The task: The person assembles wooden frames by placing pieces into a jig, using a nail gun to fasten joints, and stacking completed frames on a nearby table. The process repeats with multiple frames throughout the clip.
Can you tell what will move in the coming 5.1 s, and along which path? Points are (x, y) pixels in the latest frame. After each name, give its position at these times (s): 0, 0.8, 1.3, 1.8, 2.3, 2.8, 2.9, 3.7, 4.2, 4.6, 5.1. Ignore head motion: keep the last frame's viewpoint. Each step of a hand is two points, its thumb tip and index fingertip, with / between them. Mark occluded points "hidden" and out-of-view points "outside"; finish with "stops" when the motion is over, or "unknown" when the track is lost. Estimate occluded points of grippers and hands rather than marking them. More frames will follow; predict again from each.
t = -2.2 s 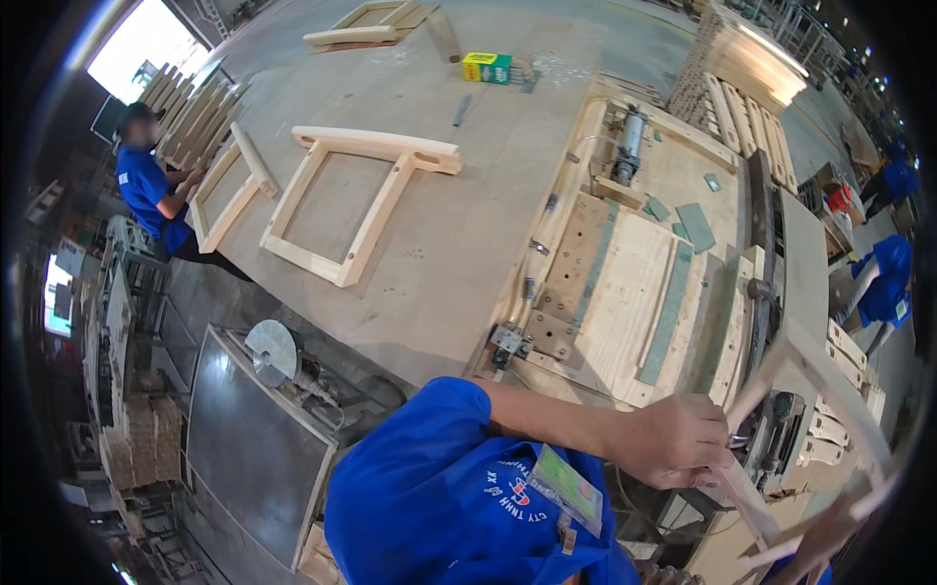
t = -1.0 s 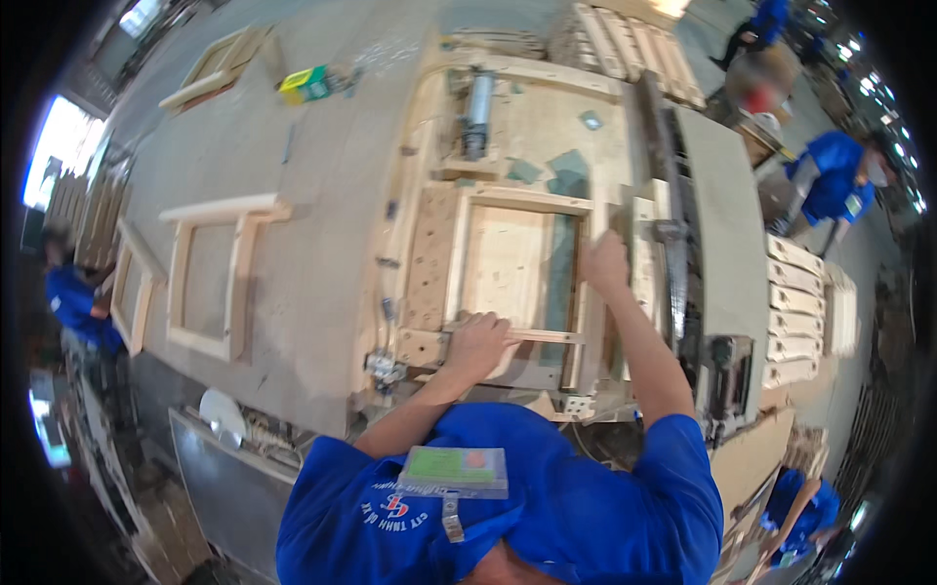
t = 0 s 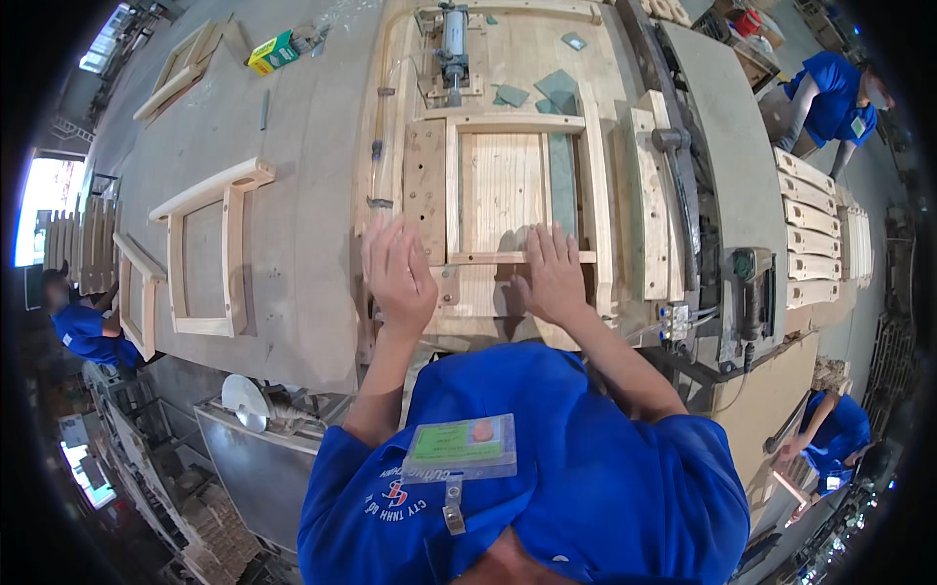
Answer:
rubber mallet: (678, 171) (678, 171) (661, 166) (700, 145) (624, 263) (606, 142) (598, 93) (656, 133) (653, 164) stops
green pneumatic nail gun: (751, 290) (751, 290) (751, 290) (751, 290) (751, 290) (751, 290) (751, 290) (751, 290) (746, 283) (765, 293) (642, 287)
left hand: (416, 242)/(416, 224) (535, 225)/(529, 220) (534, 225)/(529, 221) (536, 222)/(530, 218) (542, 225)/(532, 224) (549, 228)/(541, 224) (539, 227)/(529, 223) (546, 235)/(537, 229) (584, 255)/(569, 255) (563, 252)/(560, 249) (617, 303)/(608, 312)
right hand: (517, 275)/(533, 227) (698, 315)/(715, 292) (669, 233)/(682, 216) (703, 202)/(685, 213) (617, 315)/(612, 336) (604, 175)/(594, 207) (608, 141)/(602, 176) (656, 176)/(666, 186) (739, 267)/(757, 253) (753, 299)/(770, 287) (622, 296)/(623, 293)

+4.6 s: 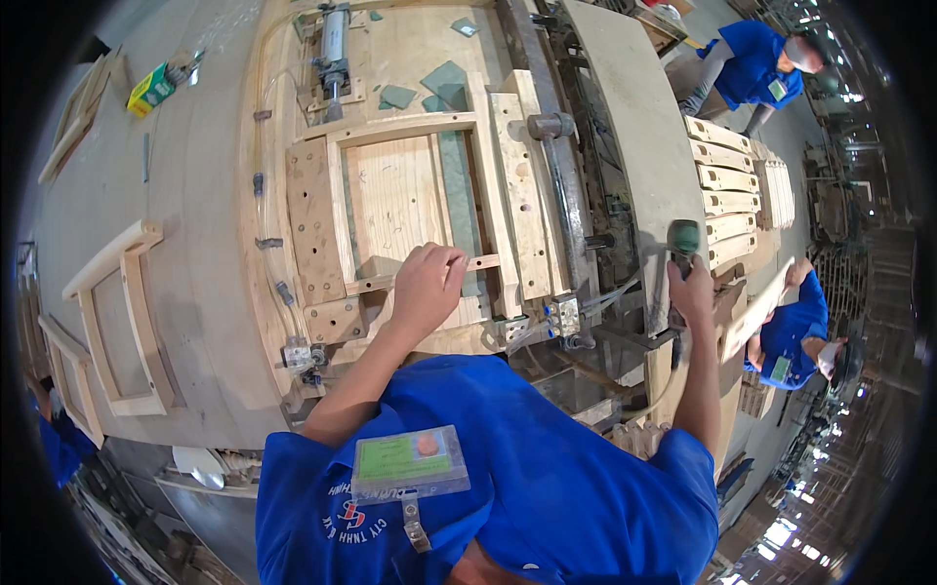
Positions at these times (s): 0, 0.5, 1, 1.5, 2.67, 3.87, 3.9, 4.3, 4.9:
green pneumatic nail gun: (684, 256) (541, 278) (534, 276) (499, 135) (344, 117) (378, 262) (377, 264) (382, 265) (532, 229)
left hand: (462, 261)/(459, 257) (529, 300)/(522, 307) (524, 296)/(518, 306) (505, 179)/(499, 190) (399, 133)/(402, 138) (432, 259)/(445, 258) (428, 262)/(441, 260) (440, 261)/(443, 253) (321, 320)/(316, 309)
right hand: (672, 264)/(688, 249) (533, 296)/(534, 291) (526, 296)/(532, 292) (499, 151)/(506, 150) (379, 131)/(379, 116) (423, 269)/(390, 249) (421, 273)/(389, 254) (413, 278)/(387, 261) (547, 242)/(548, 242)

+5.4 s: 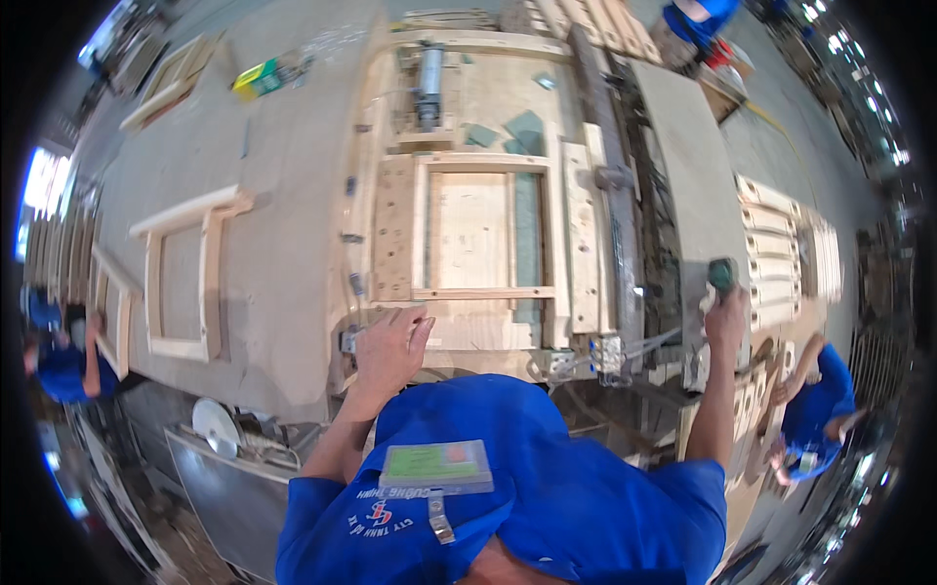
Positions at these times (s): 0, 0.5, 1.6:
wooden frame: (488, 227) (484, 230) (486, 119)
left hand: (432, 326)/(424, 312) (500, 307)/(496, 291) (437, 286)/(437, 249)
right hand: (715, 298)/(733, 283) (604, 382)/(598, 374) (561, 212)/(550, 206)

